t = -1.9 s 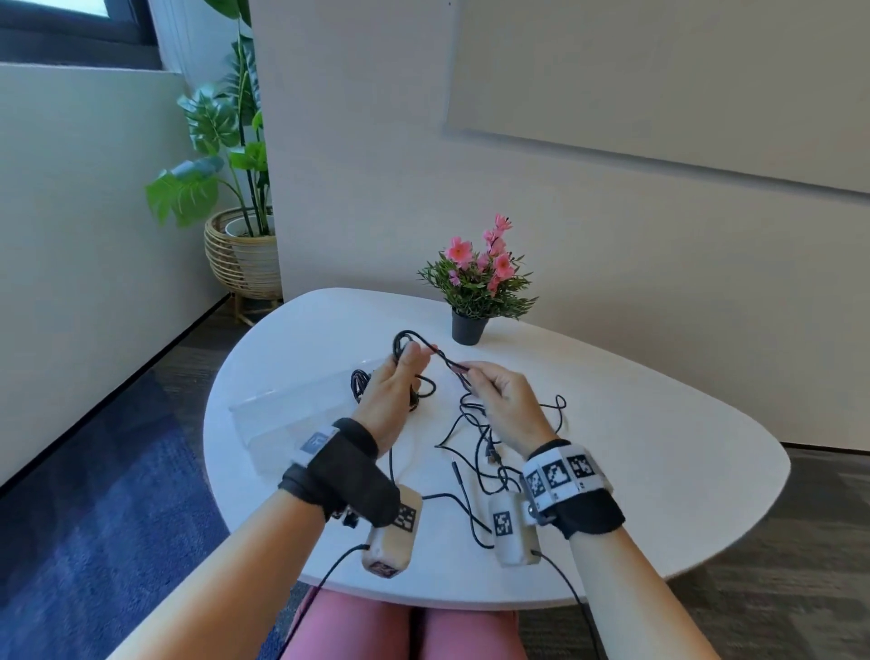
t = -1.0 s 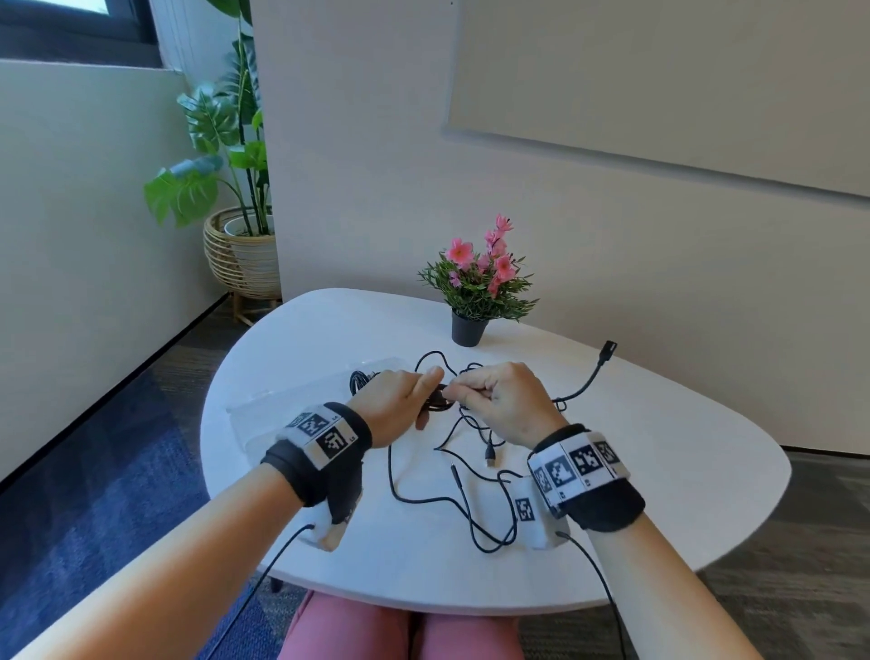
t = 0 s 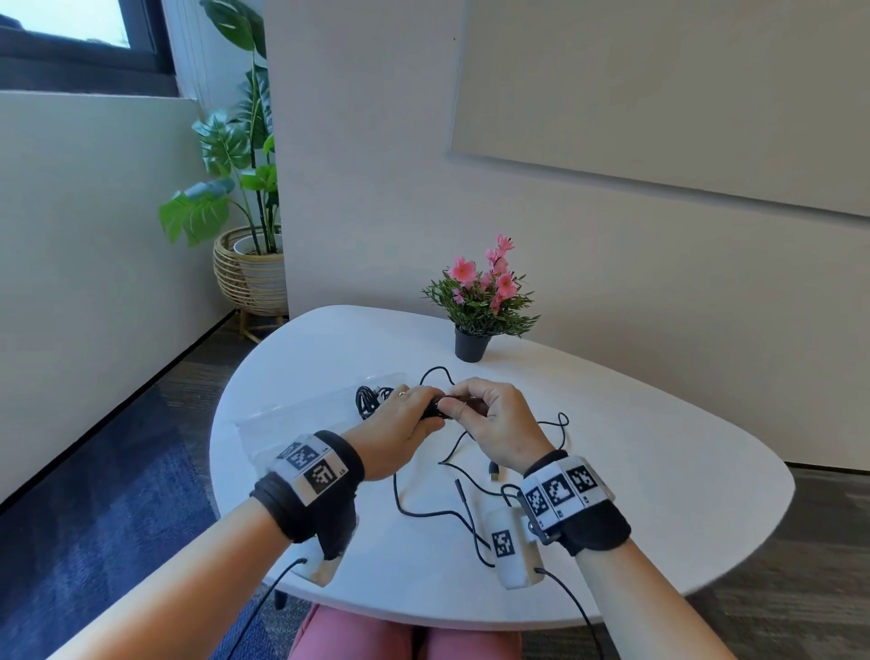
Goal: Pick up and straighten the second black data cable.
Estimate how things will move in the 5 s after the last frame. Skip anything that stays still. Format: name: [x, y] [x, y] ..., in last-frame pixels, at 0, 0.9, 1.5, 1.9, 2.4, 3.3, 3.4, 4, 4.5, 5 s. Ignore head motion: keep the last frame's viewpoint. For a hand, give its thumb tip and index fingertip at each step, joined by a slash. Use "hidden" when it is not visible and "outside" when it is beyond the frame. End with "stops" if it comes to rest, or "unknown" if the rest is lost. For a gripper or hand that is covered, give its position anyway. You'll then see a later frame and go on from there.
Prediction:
black data cable (first, bundled): [438, 406] [434, 406] [434, 362] [457, 394] [443, 367] [450, 375] [438, 362] [423, 376] [415, 384] [414, 417]
left hand: [440, 414]/[446, 403] [428, 411]/[421, 431] [424, 365]/[419, 366] [449, 396]/[441, 390] [430, 365]/[422, 374] [439, 382]/[444, 401] [426, 365]/[437, 363] [411, 372]/[436, 358] [406, 375]/[425, 362] [407, 407]/[419, 394]
right hand: [440, 403]/[439, 405] [483, 351]/[471, 354] [433, 410]/[430, 416] [458, 367]/[458, 362] [447, 403]/[440, 407] [468, 370]/[468, 368] [461, 376]/[463, 373] [465, 377]/[446, 374] [427, 388]/[433, 386] [422, 412]/[433, 420]

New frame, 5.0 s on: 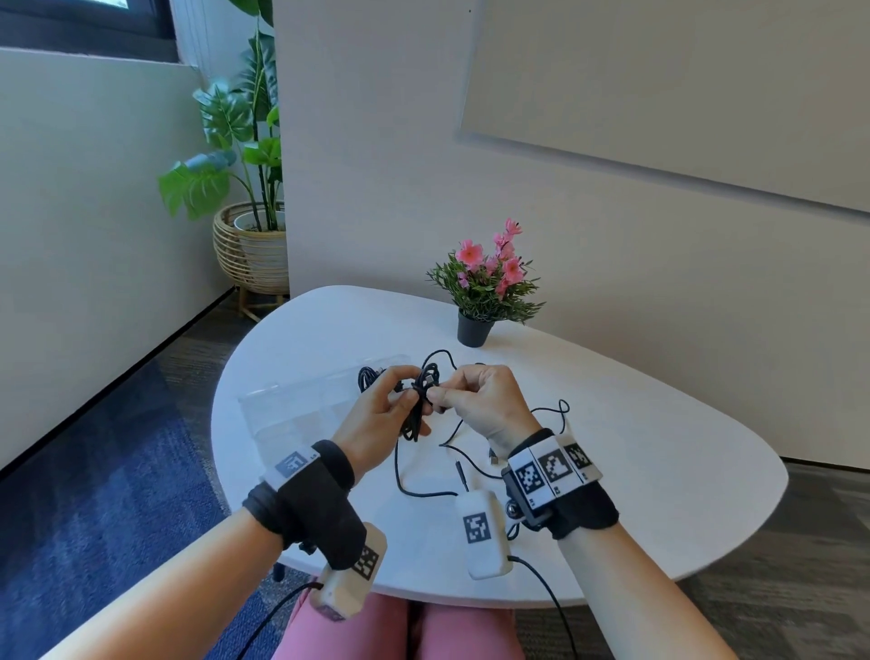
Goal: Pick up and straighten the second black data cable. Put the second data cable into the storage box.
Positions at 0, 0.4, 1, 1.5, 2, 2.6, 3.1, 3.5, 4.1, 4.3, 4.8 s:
black data cable (first, bundled): [420, 397] [424, 411] [424, 403] [426, 408] [417, 399] [410, 396] [393, 389] [390, 369] [328, 389] [328, 390] [336, 389]
left hand: [413, 388]/[425, 375] [428, 387]/[436, 392] [421, 378]/[428, 386] [425, 385]/[430, 388] [412, 379]/[421, 376] [405, 377]/[412, 373] [379, 375]/[386, 366] [311, 423]/[318, 399] [269, 490]/[251, 459] [265, 485]/[257, 466] [265, 483]/[259, 462]
right hand: [427, 393]/[439, 401] [429, 409]/[445, 410] [430, 392]/[432, 395] [437, 389]/[439, 389] [422, 387]/[422, 380] [420, 381]/[425, 383] [395, 385]/[396, 363] [391, 371]/[393, 367] [334, 394]/[338, 373] [339, 391]/[331, 396] [343, 380]/[349, 382]

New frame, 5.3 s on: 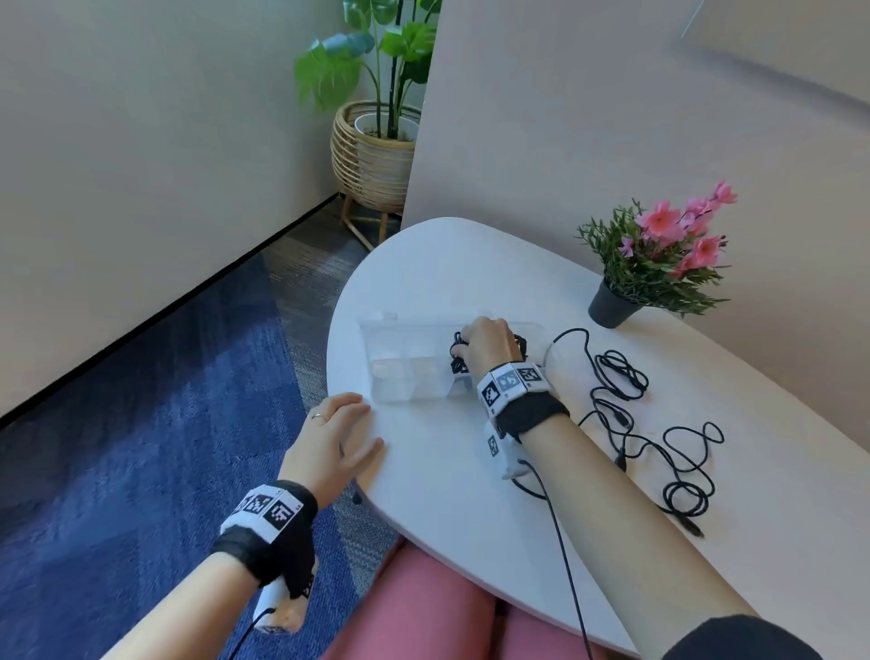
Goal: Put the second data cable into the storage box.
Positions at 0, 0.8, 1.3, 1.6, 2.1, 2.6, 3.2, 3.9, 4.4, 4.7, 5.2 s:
black data cable (second): [659, 445] [614, 434] [659, 423] [674, 411] [621, 393] [564, 321] [440, 302] [651, 360] [753, 326] [652, 376] [701, 311]
long black cable with looped ends: [585, 418] [585, 418] [585, 418] [585, 418] [585, 418] [537, 510] [597, 512] [682, 619] stops
left hand: [378, 440]/[370, 409] [375, 441]/[368, 411] [372, 450]/[368, 417] [398, 447]/[406, 434] [690, 422]/[681, 454] [564, 248]/[599, 273] [350, 203]/[385, 195] [777, 337]/[779, 334] [524, 333]/[518, 364] [588, 354]/[576, 369] [612, 342]/[587, 374]
right hand: [462, 350]/[472, 358] [641, 419]/[645, 392] [751, 428]/[738, 436] [776, 417]/[751, 412] [748, 461]/[757, 401] [665, 525]/[672, 530] [821, 469]/[808, 509] [767, 364]/[710, 369] outside outside outside/[822, 379]

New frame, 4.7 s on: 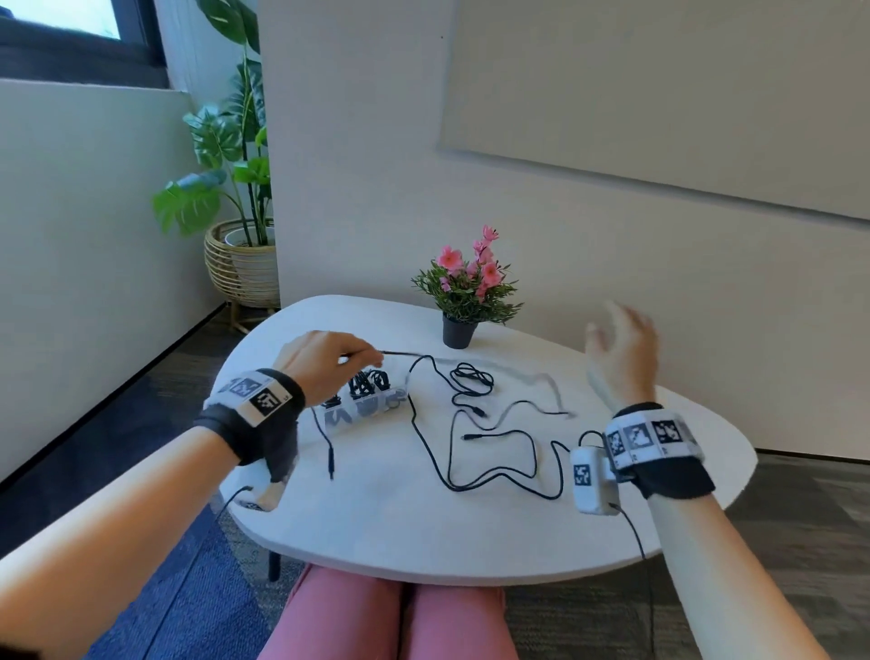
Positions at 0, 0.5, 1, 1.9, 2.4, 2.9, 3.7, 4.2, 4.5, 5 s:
black data cable (second): [469, 365] [478, 309] [437, 329] [391, 358] [395, 355] [402, 365] [439, 346] [377, 300] [376, 317] [366, 319]
left hand: [379, 347]/[380, 361] [388, 333]/[379, 359] [327, 273]/[352, 290] [358, 280]/[391, 284] [392, 309]/[422, 294] [347, 274]/[364, 298] [436, 360]/[426, 384] [364, 291]/[379, 308] [362, 290]/[374, 308] [362, 298]/[381, 296]
right hand: [594, 325]/[607, 301] [519, 304]/[503, 320] [499, 363]/[490, 383] [398, 376]/[382, 392] [396, 351]/[384, 387] [412, 361]/[415, 410] [448, 329]/[454, 325] [471, 340]/[460, 323] [415, 363]/[405, 355] [401, 382]/[400, 391]

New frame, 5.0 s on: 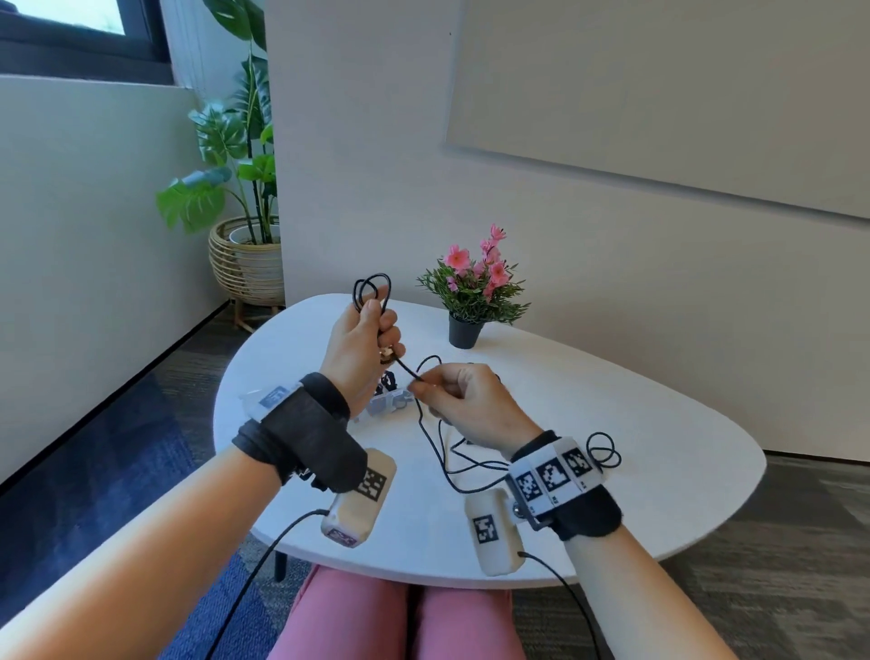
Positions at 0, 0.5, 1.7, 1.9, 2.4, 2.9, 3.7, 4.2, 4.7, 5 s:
black data cable (second): [378, 320] [443, 368] [364, 320] [426, 358] [435, 369] [397, 335] [434, 377] [422, 366] [385, 348] [361, 330]
left hand: [374, 299]/[393, 297] [454, 383]/[433, 401] [368, 301]/[380, 313] [426, 338]/[431, 372] [440, 382]/[442, 404] [395, 319]/[414, 338] [439, 397]/[422, 415] [435, 368]/[448, 378] [396, 332]/[407, 351] [364, 309]/[373, 320]
right hand: [413, 384]/[412, 393] [460, 354]/[470, 352] [449, 396]/[443, 397] [455, 369]/[449, 370] [460, 342]/[484, 361] [437, 372]/[420, 341] [444, 365]/[447, 368] [455, 356]/[440, 361] [419, 389]/[407, 359] [441, 387]/[434, 402]

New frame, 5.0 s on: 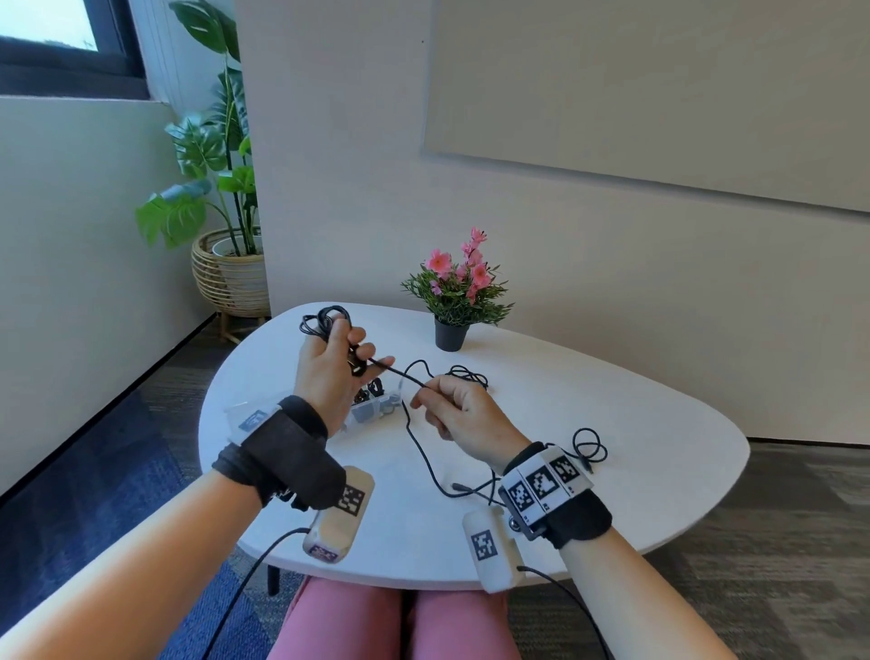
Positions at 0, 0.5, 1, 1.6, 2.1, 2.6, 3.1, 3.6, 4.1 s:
black data cable (second): [340, 337] [418, 394] [418, 406] [403, 385] [408, 387] [359, 363] [377, 372] [357, 343] [399, 399]
left hand: [342, 317]/[352, 327] [421, 388]/[413, 421] [419, 411]/[409, 435] [419, 383]/[422, 398] [425, 395]/[430, 411] [372, 350]/[380, 364] [378, 340]/[390, 374] [347, 312]/[372, 334] [398, 396]/[390, 422]
right hand: [422, 390]/[416, 406] [424, 369]/[434, 376] [429, 368]/[430, 377] [417, 354]/[417, 353] [423, 347]/[421, 355] [439, 358]/[435, 358] [448, 338]/[440, 347] [401, 385]/[391, 415] [407, 404]/[402, 399]

